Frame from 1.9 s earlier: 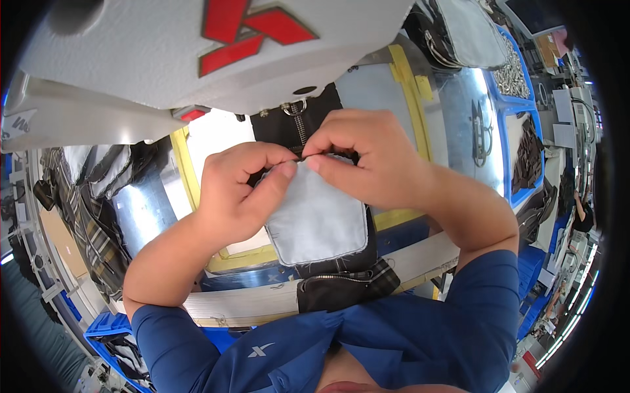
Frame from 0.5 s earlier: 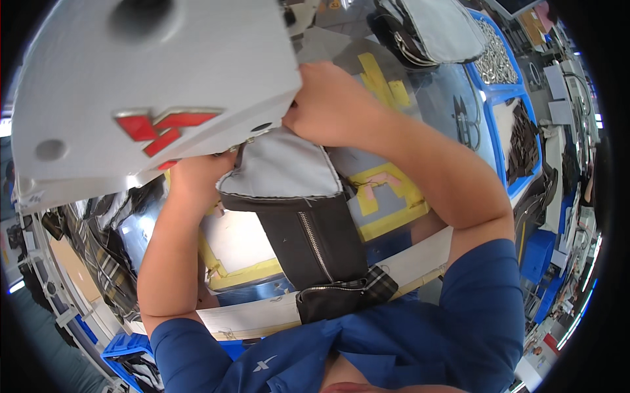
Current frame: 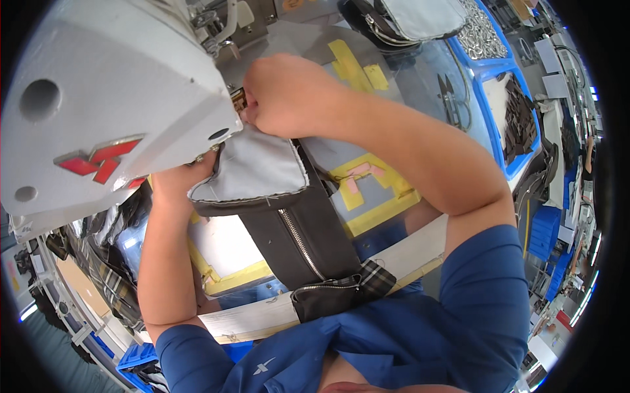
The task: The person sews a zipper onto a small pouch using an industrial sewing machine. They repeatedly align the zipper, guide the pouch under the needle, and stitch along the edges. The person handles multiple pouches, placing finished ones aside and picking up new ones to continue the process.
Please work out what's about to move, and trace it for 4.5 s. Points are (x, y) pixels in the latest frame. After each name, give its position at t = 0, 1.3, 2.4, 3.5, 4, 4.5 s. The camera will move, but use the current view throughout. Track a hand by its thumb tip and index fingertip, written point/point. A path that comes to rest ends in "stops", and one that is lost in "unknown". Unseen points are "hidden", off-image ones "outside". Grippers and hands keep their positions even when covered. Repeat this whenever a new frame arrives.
black zippered pouch with gray-lined flap: (285, 218) (290, 201) (291, 199) (296, 223) stops
left hand: (213, 137)/(205, 127) (214, 156)/(211, 142) (238, 230)/(193, 178) (258, 208)/(259, 193) (258, 212)/(259, 195) (260, 217)/(258, 204)
right hand: (265, 113)/(266, 107) (263, 110)/(279, 106) (275, 108)/(285, 105) (268, 119)/(250, 94) (270, 118)/(253, 96) (262, 117)/(245, 98)

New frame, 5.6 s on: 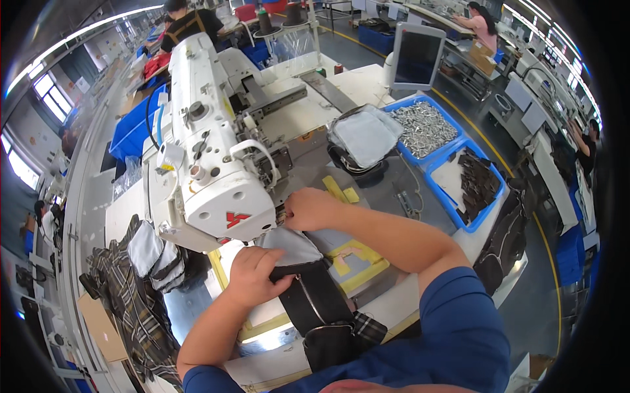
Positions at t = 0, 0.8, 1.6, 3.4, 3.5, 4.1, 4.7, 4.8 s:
black zippered pouch with gray-lined flap: (305, 287) (308, 301) (584, 211) hidden hidden (455, 266) stops
black and plaid zippered pouch panel: (133, 300) (133, 300) hidden (146, 323) (143, 325) (309, 304) (299, 296) (295, 302)
left hand: (287, 275)/(282, 254) (251, 256)/(244, 244) (262, 241)/(258, 226) (134, 311)/(131, 314) (129, 311)/(128, 316) (268, 335)/(281, 287) (295, 289)/(288, 261) (299, 294)/(293, 267)
right hand: (291, 223)/(295, 218) (303, 253)/(297, 235) unknown

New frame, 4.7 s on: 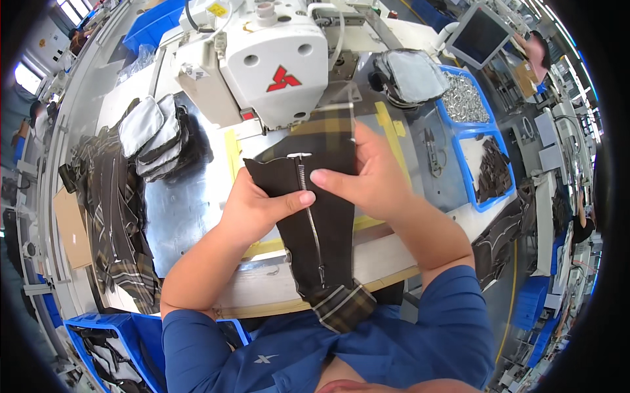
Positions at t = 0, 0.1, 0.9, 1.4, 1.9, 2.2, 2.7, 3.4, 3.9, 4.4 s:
black and plaid zippered pouch panel: (315, 206) (311, 208) (330, 201) (320, 204) (315, 207) (307, 224) (304, 248) (306, 241) (301, 240) (301, 245)
left hand: (313, 196)/(311, 163) (314, 204)/(314, 172) (302, 220)/(300, 216) (293, 250)/(312, 244) (296, 242)/(302, 254) (281, 235)/(289, 240) (297, 260)/(307, 270) (294, 251)/(285, 226) (280, 253)/(277, 239) (283, 255)/(288, 242)
right hand: (318, 174)/(307, 132) (331, 170)/(311, 137) (314, 213)/(308, 182) (312, 218)/(310, 187) (310, 208)/(302, 168) (331, 222)/(314, 172) (330, 238)/(321, 230) (332, 231)/(328, 219) (336, 250)/(333, 238) (333, 258)/(330, 246)

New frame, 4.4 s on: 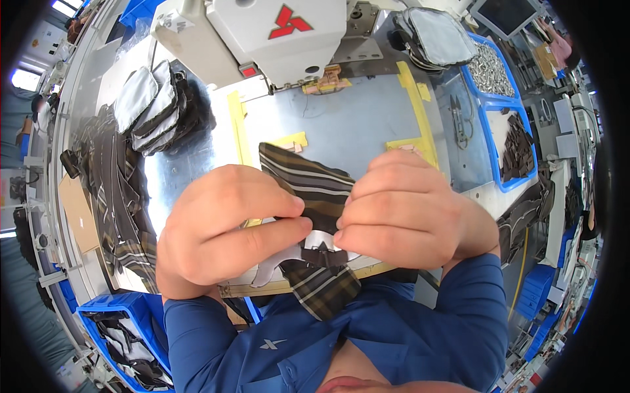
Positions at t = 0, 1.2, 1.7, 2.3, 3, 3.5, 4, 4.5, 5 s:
black and plaid zippered pouch panel: (315, 228) (321, 234) (316, 209) (342, 182) (349, 170) (349, 169) (349, 170) (346, 179) (348, 181)
left hand: (294, 238)/(300, 223) (299, 205)/(320, 185) (312, 147)/(309, 142) (342, 169)/(329, 107) (347, 176)/(331, 112) (347, 176)/(333, 111) (346, 177)/(331, 112) (328, 173)/(320, 108) (337, 169)/(327, 107)
right hand: (353, 242)/(350, 229) (344, 200)/(345, 185) (326, 154)/(328, 149) (339, 104)/(352, 104) (349, 122)/(348, 103) (343, 133)/(338, 113) (342, 134)/(336, 113) (389, 94)/(396, 89) (507, 123)/(511, 120)

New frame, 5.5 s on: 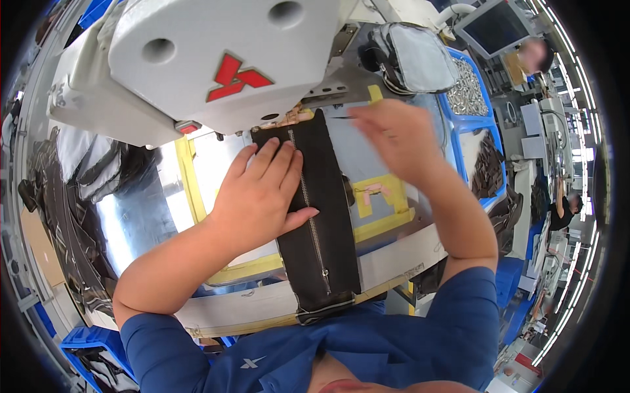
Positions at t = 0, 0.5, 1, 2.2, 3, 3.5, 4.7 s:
black and plaid zippered pouch panel: (315, 216) (313, 213) (313, 209) (295, 221) (290, 219) (290, 223) (312, 215)
small dark fabric tab: (342, 117) (293, 142) (290, 139) (273, 138) hidden hidden (294, 151)
left hand: (307, 210)/(295, 154) (311, 214)/(297, 166) (307, 206)/(292, 157) (291, 207)/(267, 156) (291, 211)/(265, 153) (284, 210)/(260, 149) (300, 201)/(298, 159)
right hand: (364, 121)/(359, 112) (317, 160)/(303, 141) (311, 156)/(304, 145) (291, 150)/(287, 144) (289, 153)/(280, 143) (282, 158)/(276, 148) (446, 86)/(449, 73)

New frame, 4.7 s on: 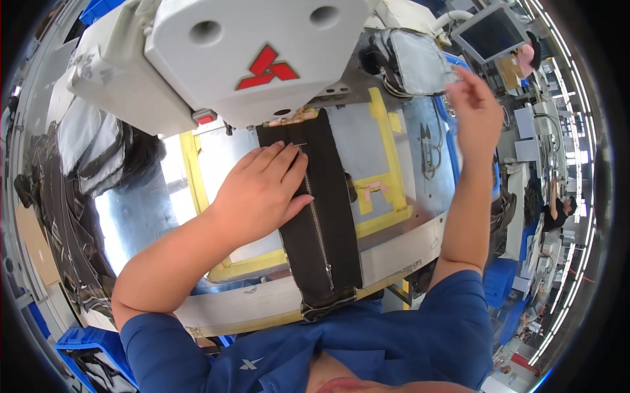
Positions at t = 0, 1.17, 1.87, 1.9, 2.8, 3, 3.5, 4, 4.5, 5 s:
black and plaid zippered pouch panel: (315, 211) (317, 209) (317, 210) (317, 210) (292, 211) stops
small dark fabric tab: (298, 148) (303, 135) (304, 137) (303, 137) hidden hidden hidden hidden hidden hidden
small silver metal ring: (452, 79) (300, 125) (308, 135) (308, 135) (278, 129) (280, 130) hidden hidden hidden hidden
left hand: (303, 198)/(303, 157) (304, 200)/(301, 141) (301, 195)/(296, 144) (301, 194)/(296, 144) (277, 185)/(266, 141) (279, 184)/(269, 141) (289, 191)/(271, 135) (296, 207)/(269, 134) (297, 216)/(265, 134) (292, 206)/(266, 131)
right hand: (445, 90)/(448, 77) (308, 125)/(309, 121) (313, 143)/(308, 128) (313, 143)/(308, 127) (289, 136)/(282, 125) (295, 140)/(285, 128) (287, 153)/(284, 128) (281, 181)/(285, 129) (279, 191)/(284, 129) (278, 190)/(286, 126)

